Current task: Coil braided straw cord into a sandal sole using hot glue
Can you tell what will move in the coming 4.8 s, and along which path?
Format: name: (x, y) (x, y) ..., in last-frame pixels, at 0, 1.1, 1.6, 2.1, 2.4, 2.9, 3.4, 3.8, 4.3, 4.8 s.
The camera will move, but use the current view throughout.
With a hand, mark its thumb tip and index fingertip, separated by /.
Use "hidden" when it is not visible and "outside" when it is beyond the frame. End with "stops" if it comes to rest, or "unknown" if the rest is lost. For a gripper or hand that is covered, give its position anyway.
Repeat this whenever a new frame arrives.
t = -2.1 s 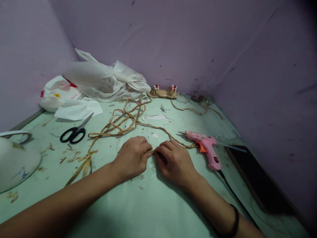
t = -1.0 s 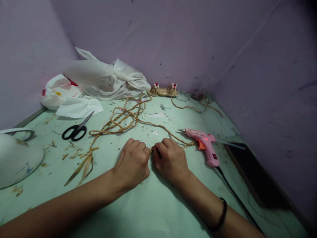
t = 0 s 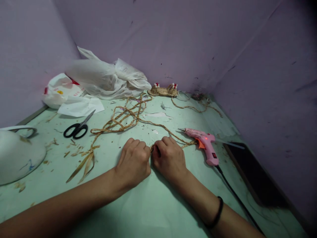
braided straw cord: (152, 149) (157, 148) (159, 143) (158, 140) (124, 125) (126, 110) (147, 128) (154, 142) (155, 146) (154, 142)
pink hot glue gun: (205, 141) (205, 141) (205, 141) (205, 141) (190, 140) (183, 138) (203, 127) (181, 134) (186, 134) (197, 154)
left hand: (146, 154)/(147, 157) (152, 150)/(153, 149) (151, 144)/(151, 147) (146, 143)/(146, 146) (117, 127)/(118, 125) (114, 105)/(114, 104) (147, 133)/(141, 135) (153, 146)/(149, 146) (159, 150)/(152, 155) (152, 146)/(150, 148)
right hand: (156, 147)/(155, 150) (166, 150)/(162, 149) (180, 139)/(177, 136) (178, 142)/(174, 141) (190, 135)/(190, 128) (193, 149)/(195, 148) (195, 135)/(194, 134) (171, 138)/(172, 139) (172, 137)/(172, 139) (200, 158)/(189, 156)

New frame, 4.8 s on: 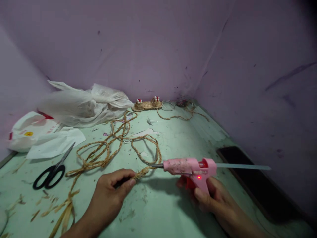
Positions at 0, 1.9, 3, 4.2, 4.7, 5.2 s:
braided straw cord: (141, 174) hidden (142, 180) (137, 183) (134, 195) (132, 194)
pink hot glue gun: (194, 170) (192, 178) (191, 178) (205, 159) (176, 141) (178, 143)
right hand: (192, 187)/(182, 182) (190, 192)/(185, 193) (189, 195)/(189, 199) (204, 174)/(192, 174) (178, 148)/(181, 151) (148, 176)/(150, 182)

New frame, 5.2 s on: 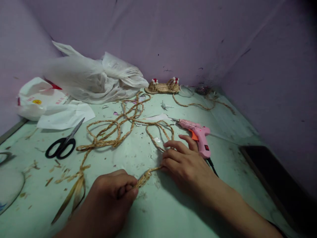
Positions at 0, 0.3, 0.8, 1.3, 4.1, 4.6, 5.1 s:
braided straw cord: (144, 177) (143, 176) (141, 174) (144, 176) (168, 173) (163, 175) (169, 173)
left hand: (136, 185)/(134, 199) (136, 184)/(134, 194) (140, 182)/(137, 187) (147, 186)/(141, 185) (159, 175)/(161, 178) (164, 169)/(160, 168) (157, 179)/(163, 180)
right hand: (162, 162)/(162, 169) (164, 169)/(159, 170) (162, 181)/(151, 177) (156, 185)/(150, 187) (188, 200)/(179, 196) (175, 179)/(168, 170) (176, 178)/(170, 170)

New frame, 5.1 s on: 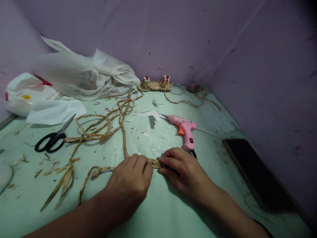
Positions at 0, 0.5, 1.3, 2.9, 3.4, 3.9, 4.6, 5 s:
braided straw cord: (155, 163) (157, 163) (154, 162) (152, 158) (155, 158) (153, 158) (153, 147) (150, 150)
left hand: (142, 169)/(148, 170) (139, 168)/(149, 167) (150, 164)/(149, 164) (122, 146)/(133, 130) (143, 164)/(148, 167) (143, 160)/(144, 164) (149, 172)/(154, 173) (161, 165)/(157, 179)
right hand: (161, 168)/(156, 161) (162, 169)/(158, 163) (163, 165)/(158, 164) (167, 165)/(164, 165) (165, 163)/(163, 162) (165, 162)/(163, 162) (164, 156)/(163, 158) (156, 164)/(156, 163)

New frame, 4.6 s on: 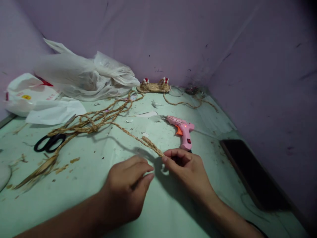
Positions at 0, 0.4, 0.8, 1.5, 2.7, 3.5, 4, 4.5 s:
braided straw cord: (153, 147) (150, 149) (148, 155) (159, 161) (163, 167) (161, 160) (157, 154) (149, 149)
pink hot glue gun: (183, 128) (183, 128) (183, 128) (183, 128) (183, 128) (183, 128) (183, 126) (199, 124)
left hand: (148, 171)/(154, 172) (160, 164)/(157, 178) (159, 166)/(157, 175) (165, 180)/(158, 182) (162, 180)/(155, 188) (162, 175)/(154, 180) (161, 166)/(153, 174) (151, 159)/(147, 163)
right hand: (163, 156)/(162, 158) (156, 164)/(155, 162) (151, 173)/(158, 168) (163, 165)/(160, 150) (164, 164)/(163, 162) (166, 157)/(164, 146) (182, 142)/(188, 146) (196, 146)/(195, 141)

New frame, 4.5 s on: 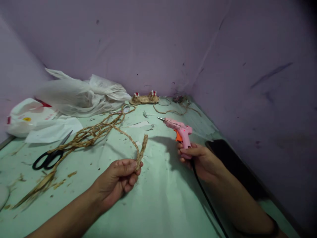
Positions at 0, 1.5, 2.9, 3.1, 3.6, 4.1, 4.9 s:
pink hot glue gun: (181, 130) (176, 153) (181, 148) (182, 147) (185, 145) (188, 143) (183, 148)
right hand: (179, 149)/(179, 145) (180, 168)/(171, 166) (182, 163)/(178, 166) (183, 162)/(178, 163) (186, 161)/(180, 161) (186, 159)/(179, 158) (182, 164)/(178, 164)

